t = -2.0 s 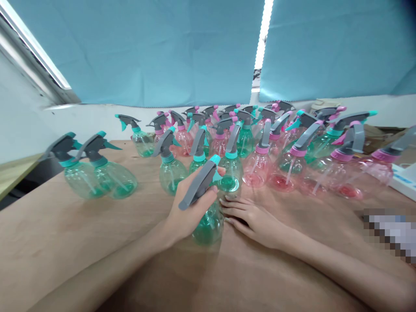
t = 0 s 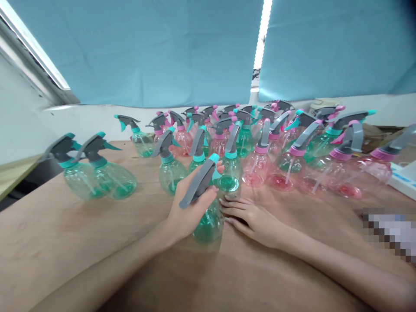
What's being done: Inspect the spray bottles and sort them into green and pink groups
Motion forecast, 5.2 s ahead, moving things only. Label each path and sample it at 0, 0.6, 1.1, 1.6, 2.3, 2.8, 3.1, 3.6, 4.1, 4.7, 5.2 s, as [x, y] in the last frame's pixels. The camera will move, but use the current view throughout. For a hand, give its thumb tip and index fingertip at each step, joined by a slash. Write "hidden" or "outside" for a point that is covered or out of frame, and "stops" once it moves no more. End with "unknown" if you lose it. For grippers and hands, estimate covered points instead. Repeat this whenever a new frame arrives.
green spray bottle: [205, 210] [206, 211] [207, 212] [206, 212] [205, 213] [206, 214] [207, 212] [211, 214] [209, 212] [126, 207] [135, 184]
left hand: [214, 186]/[221, 167] [216, 188]/[225, 173] [220, 191]/[229, 175] [220, 191]/[230, 175] [214, 192]/[223, 189] [217, 191]/[228, 180] [220, 187]/[223, 183] [233, 193]/[230, 169] [221, 217]/[212, 185] [128, 213]/[127, 198] [138, 183]/[130, 176]
right hand: [229, 221]/[217, 214] [229, 221]/[218, 214] [229, 221]/[217, 214] [229, 221]/[218, 214] [229, 222]/[217, 214] [229, 221]/[217, 214] [229, 220]/[218, 213] [229, 220]/[219, 214] [228, 221]/[219, 216] [183, 192]/[181, 178] [159, 182]/[175, 152]

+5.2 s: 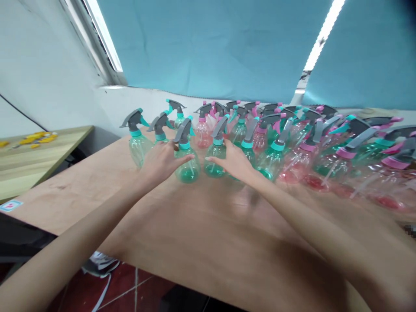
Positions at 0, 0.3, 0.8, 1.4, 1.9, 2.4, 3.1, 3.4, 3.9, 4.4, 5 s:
green spray bottle: [187, 156] [187, 152] [188, 150] [189, 146] stops
green spray bottle: [217, 153] [217, 151] [217, 151] [217, 159] [232, 194] [266, 202] [249, 181] [245, 182] [249, 184] stops
left hand: [194, 155]/[183, 148] [194, 151]/[180, 149] [196, 148]/[183, 136] [189, 148]/[179, 140] [234, 196]/[228, 165] [291, 182]/[298, 170] [260, 165]/[268, 154] [255, 167]/[266, 161] [257, 170]/[269, 164] [252, 171]/[264, 162] [260, 167]/[270, 155]
right hand: [208, 158]/[222, 135] [207, 156]/[221, 136] [208, 157]/[220, 138] [207, 166]/[221, 148] [223, 208]/[235, 186] [252, 225]/[257, 188] [259, 227]/[249, 193] [258, 214]/[248, 193] [259, 210]/[249, 193] stops

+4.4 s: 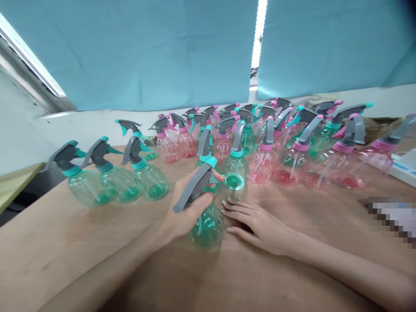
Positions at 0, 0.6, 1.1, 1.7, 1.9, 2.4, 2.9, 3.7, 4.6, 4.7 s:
left hand: [209, 195]/[219, 182] [215, 190]/[224, 173] [214, 191]/[225, 175] [214, 189]/[223, 177] [213, 189]/[223, 174] [214, 191]/[223, 175] [215, 190]/[223, 177] [207, 197]/[213, 195] [213, 192]/[223, 176] [213, 192]/[223, 176]

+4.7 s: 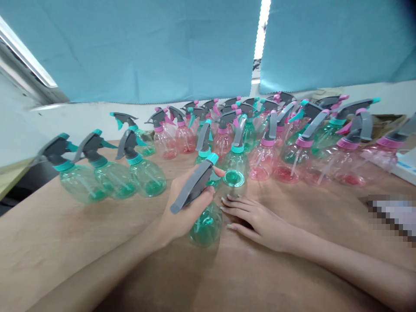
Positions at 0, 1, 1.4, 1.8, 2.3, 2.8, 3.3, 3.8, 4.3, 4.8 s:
left hand: [212, 189]/[222, 173] [210, 191]/[221, 174] [207, 194]/[222, 177] [206, 194]/[216, 187] [207, 192]/[210, 192] [211, 186]/[218, 170] stops

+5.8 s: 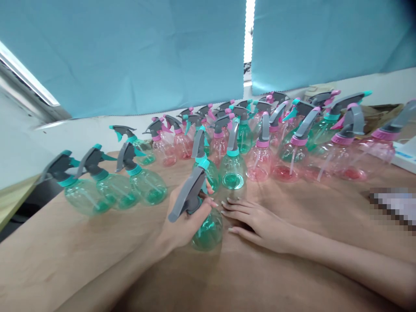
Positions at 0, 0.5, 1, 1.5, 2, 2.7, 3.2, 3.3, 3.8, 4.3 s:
left hand: [210, 197]/[211, 192] [214, 193]/[217, 194] [214, 192]/[217, 193] [213, 193]/[217, 193] [215, 193]/[219, 197] [211, 193]/[216, 189] [214, 193]/[212, 195] [215, 194]/[214, 195] [219, 190]/[219, 183] [223, 205]/[211, 174]

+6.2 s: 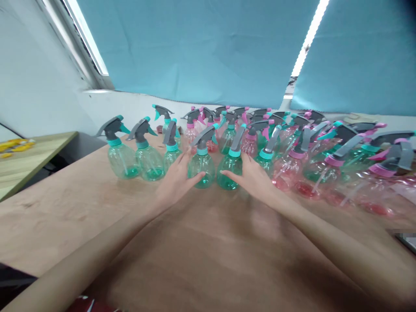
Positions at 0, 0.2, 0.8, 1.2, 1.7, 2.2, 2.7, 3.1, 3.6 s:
green spray bottle: [232, 162] [232, 163] [249, 205] [271, 213] [258, 200] [260, 196] [259, 194] [259, 194] [262, 193]
left hand: [204, 172]/[197, 148] [201, 179]/[194, 154] [264, 197]/[252, 166] [282, 195]/[285, 180] [259, 184]/[266, 171] [258, 183]/[269, 170] [255, 186]/[266, 174] [254, 186]/[259, 181] [258, 186]/[269, 174]
right hand: [223, 170]/[235, 158] [223, 171]/[234, 158] [233, 214]/[242, 183] [239, 241]/[252, 195] [251, 240]/[245, 199] [250, 234]/[241, 205] stops

